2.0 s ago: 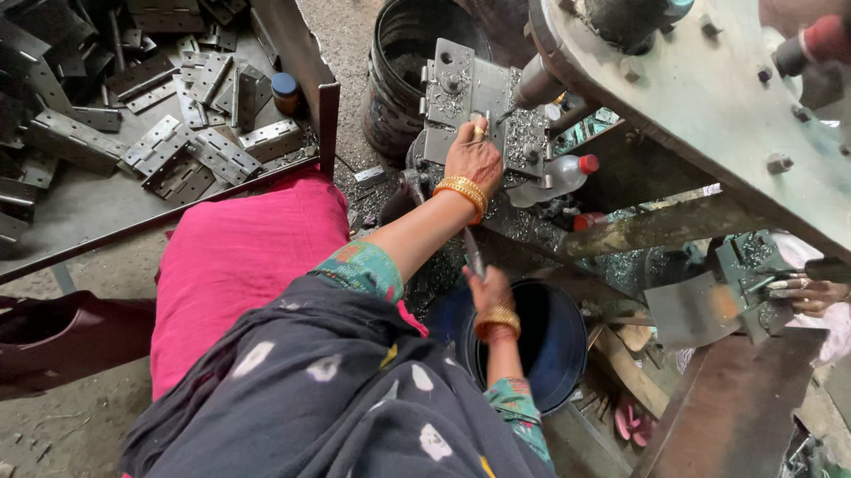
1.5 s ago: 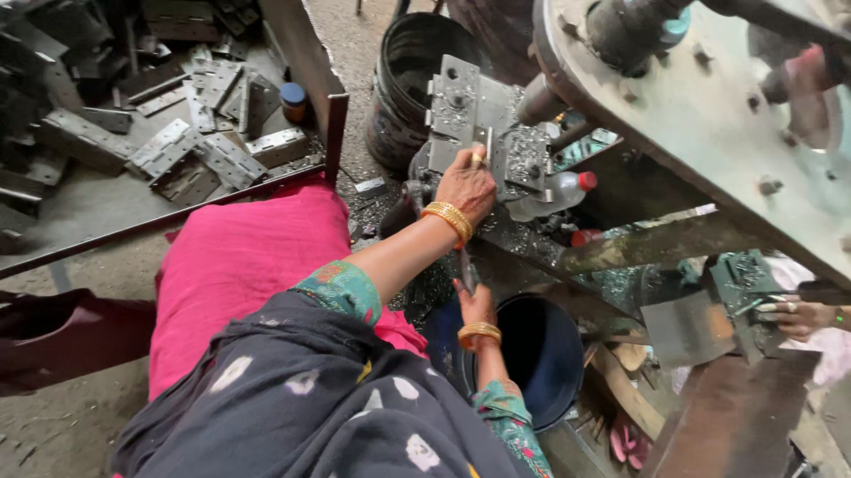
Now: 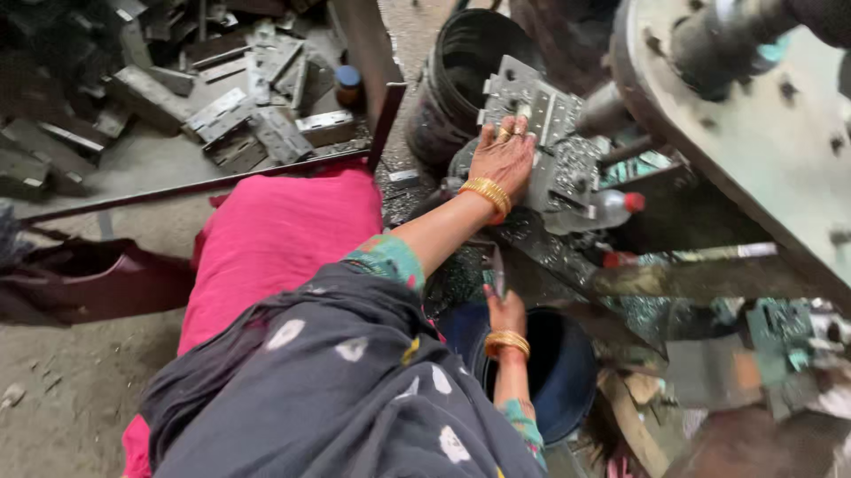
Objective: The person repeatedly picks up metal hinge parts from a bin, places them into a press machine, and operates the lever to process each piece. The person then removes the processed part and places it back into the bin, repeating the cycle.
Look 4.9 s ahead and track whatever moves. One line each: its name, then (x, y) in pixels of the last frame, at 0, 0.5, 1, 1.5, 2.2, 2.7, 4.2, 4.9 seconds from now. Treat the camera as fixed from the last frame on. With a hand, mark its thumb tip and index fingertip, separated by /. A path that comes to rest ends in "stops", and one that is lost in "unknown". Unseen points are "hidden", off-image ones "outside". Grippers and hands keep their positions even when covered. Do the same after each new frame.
metal press lever handle: (497, 272) (495, 275) (504, 277) (519, 271) (495, 277) (500, 275) (516, 268) (513, 269)
steel hinge: (545, 117) (553, 124) (553, 124) (553, 124) (556, 100) hidden hidden hidden
steel hinge: (281, 135) (264, 125) (317, 114) (537, 170) (541, 149) (540, 132) (545, 152) (543, 138)
left hand: (524, 150)/(526, 135) (282, 123)/(260, 106) (334, 128)/(321, 114) (530, 203)/(517, 199) (541, 163)/(540, 138) (528, 167)/(530, 147) (538, 190)/(523, 188) (528, 175)/(516, 171)
right hand: (487, 288)/(498, 300) (488, 285)/(497, 294) (492, 292)/(500, 303) (512, 281)/(529, 291) (500, 280)/(509, 287) (489, 285)/(497, 293) (501, 279)/(512, 289) (494, 291)/(501, 306)

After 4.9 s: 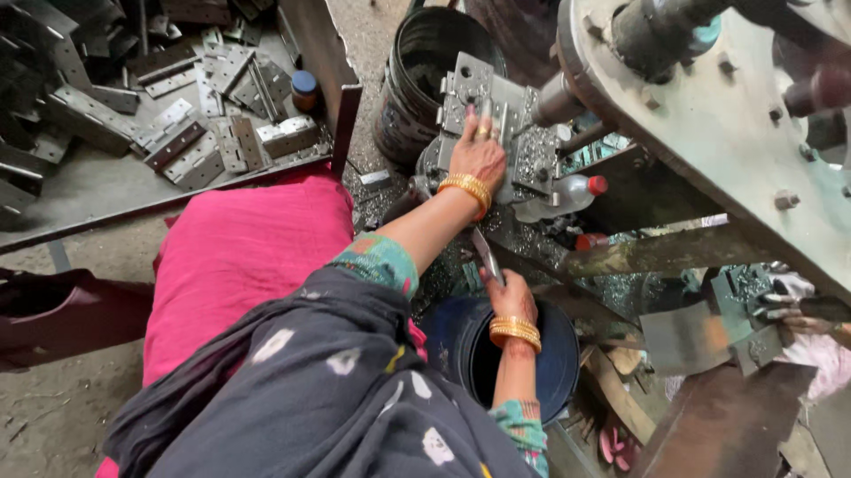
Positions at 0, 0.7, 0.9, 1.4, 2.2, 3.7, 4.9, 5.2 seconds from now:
metal press lever handle: (485, 255) (484, 265) (466, 263) (476, 265) (474, 264) (484, 248) (490, 261) (488, 255)
steel hinge: (497, 122) (509, 108) (509, 108) (509, 108) (509, 108) (506, 72) hidden hidden
steel hinge: (287, 135) (287, 135) (287, 135) (287, 135) (276, 97) (499, 120) (516, 152) (491, 166)
left hand: (486, 160)/(475, 157) (461, 155)/(468, 130) (294, 139)/(286, 128) (286, 151)/(259, 113) (285, 106)/(280, 93) (485, 156)/(477, 144) (517, 163)/(510, 164) (485, 198)/(473, 198)
right hand: (469, 279)/(478, 292) (469, 275)/(474, 277) (467, 279)/(475, 286) (464, 277)/(470, 290) (464, 280)/(471, 289) (468, 275)/(478, 283) (480, 268)/(494, 278) (484, 268)/(498, 275)

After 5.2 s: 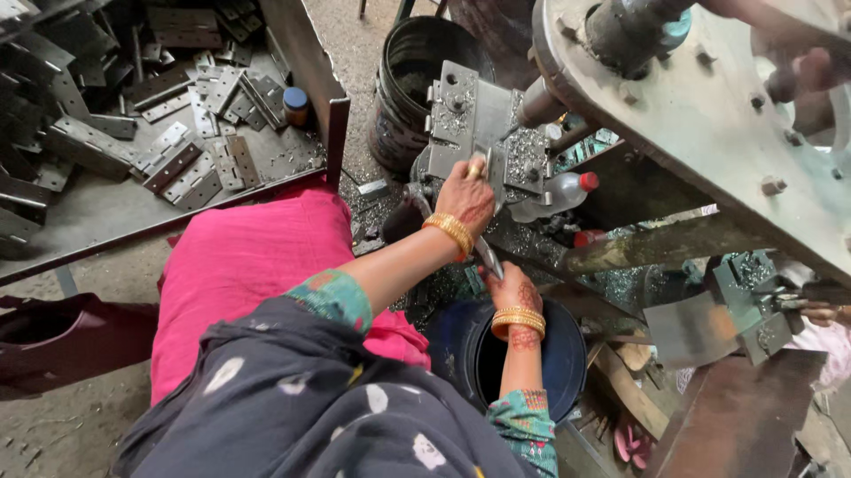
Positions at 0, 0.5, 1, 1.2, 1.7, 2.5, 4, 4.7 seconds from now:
steel hinge: (484, 167) (490, 147) (492, 112) (491, 122) (502, 112) (502, 112) (496, 82) hidden
steel hinge: (172, 169) (172, 169) (172, 169) (172, 169) (172, 169) (316, 162) (486, 131) (495, 103)
left hand: (480, 200)/(469, 200) (484, 172)/(476, 177) (468, 142)/(460, 148) (487, 152)/(477, 146) (400, 154)/(394, 151) (317, 159)/(311, 145) (484, 159)/(478, 146) (494, 137)/(487, 128)
right hand: (483, 269)/(498, 276) (471, 278)/(483, 288) (472, 275)/(486, 283) (471, 278)/(483, 288) (471, 286)/(482, 294) (472, 280)/(486, 291) (467, 276)/(482, 289) (470, 276)/(482, 283)

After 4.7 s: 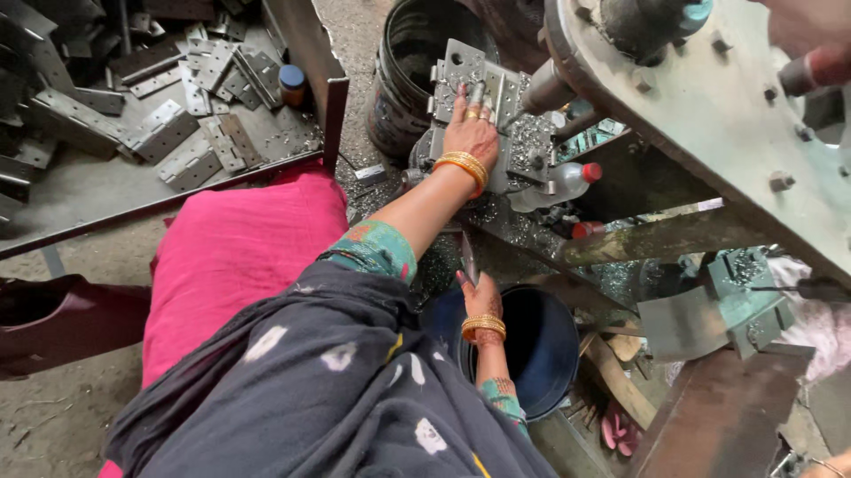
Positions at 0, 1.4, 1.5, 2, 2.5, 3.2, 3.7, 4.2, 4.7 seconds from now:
metal press lever handle: (468, 258) (478, 257) (474, 243) (468, 264) (482, 256) (476, 259) (468, 273) (471, 256) (488, 251)
steel hinge: (493, 100) (486, 137) (488, 119) (493, 133) (495, 111) stops
steel hinge: (231, 142) (231, 142) (231, 142) (231, 142) (231, 142) (231, 142) (235, 154) (380, 128) (486, 154)
left hand: (491, 134)/(484, 125) (485, 164)/(476, 155) (486, 158)/(481, 147) (485, 156)/(481, 135) (484, 139)/(486, 108) (228, 159)/(210, 136) (254, 181)/(221, 135) (380, 154)/(385, 127) (485, 188)/(478, 186)
right hand: (463, 273)/(474, 281) (465, 271)/(475, 281) (470, 268)/(483, 277) (463, 270)/(474, 276) (465, 275)/(477, 286) (462, 275)/(476, 284) (461, 289)/(478, 293) (470, 281)/(487, 275) (490, 268)/(503, 266)

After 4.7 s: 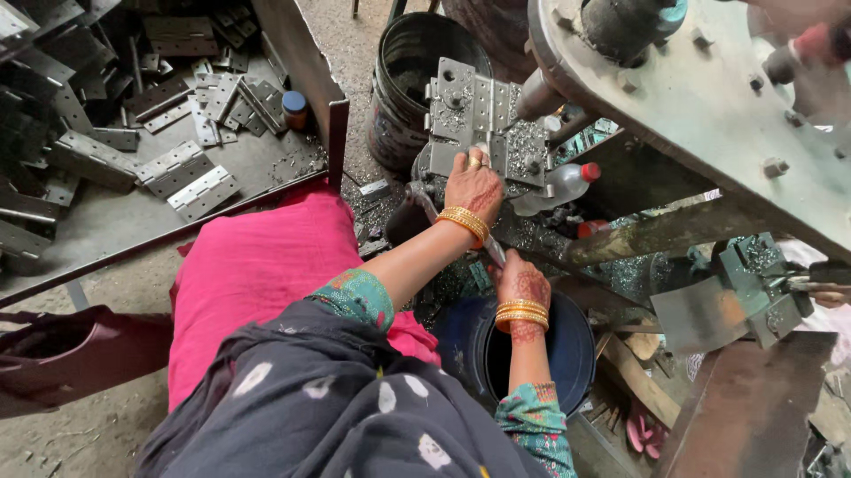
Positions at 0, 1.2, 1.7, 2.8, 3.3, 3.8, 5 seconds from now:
metal press lever handle: (493, 250) (479, 261) (478, 255) (490, 250) (485, 268) (480, 256) (488, 267)
steel hinge: (491, 106) (492, 85) hidden hidden hidden hidden hidden
steel hinge: (483, 154) (485, 133) (485, 103) (483, 157) (486, 148) (488, 112) (493, 113)
steel hinge: (203, 193) (203, 193) (203, 193) (203, 193) (203, 193) (203, 193) (225, 197)
left hand: (486, 188)/(479, 186) (481, 162)/(474, 146) (481, 146)/(473, 137) (482, 196)/(471, 196) (482, 175)/(472, 175) (484, 147)/(478, 125) (234, 209)/(191, 187)
right hand: (496, 266)/(509, 264) (471, 275)/(481, 285) (472, 282)/(486, 288) (486, 267)/(503, 267) (471, 283)/(484, 291) (475, 279)/(489, 286) (474, 281)/(492, 287)

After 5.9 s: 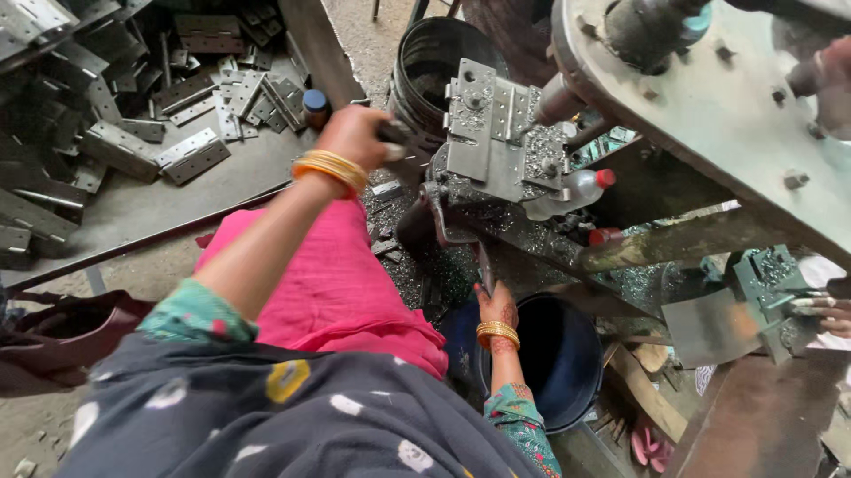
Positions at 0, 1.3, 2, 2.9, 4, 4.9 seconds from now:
metal press lever handle: (485, 268) (503, 251) (480, 268) (486, 267) (500, 255) (497, 256)
steel hinge: (511, 112) (514, 98) (505, 85) hidden hidden hidden
steel hinge: (395, 134) (503, 148) (501, 133) (502, 113) (499, 157) (503, 127)
left hand: (394, 155)/(394, 136) (502, 184)/(491, 175) (502, 157)/(497, 142) (494, 148)/(491, 134) (502, 182)/(490, 181) (493, 154)/(485, 148)
right hand: (475, 285)/(493, 287) (500, 273)/(516, 272) (482, 277)/(496, 284) (478, 289)/(495, 287) (500, 274)/(519, 274) (485, 285)/(496, 296)

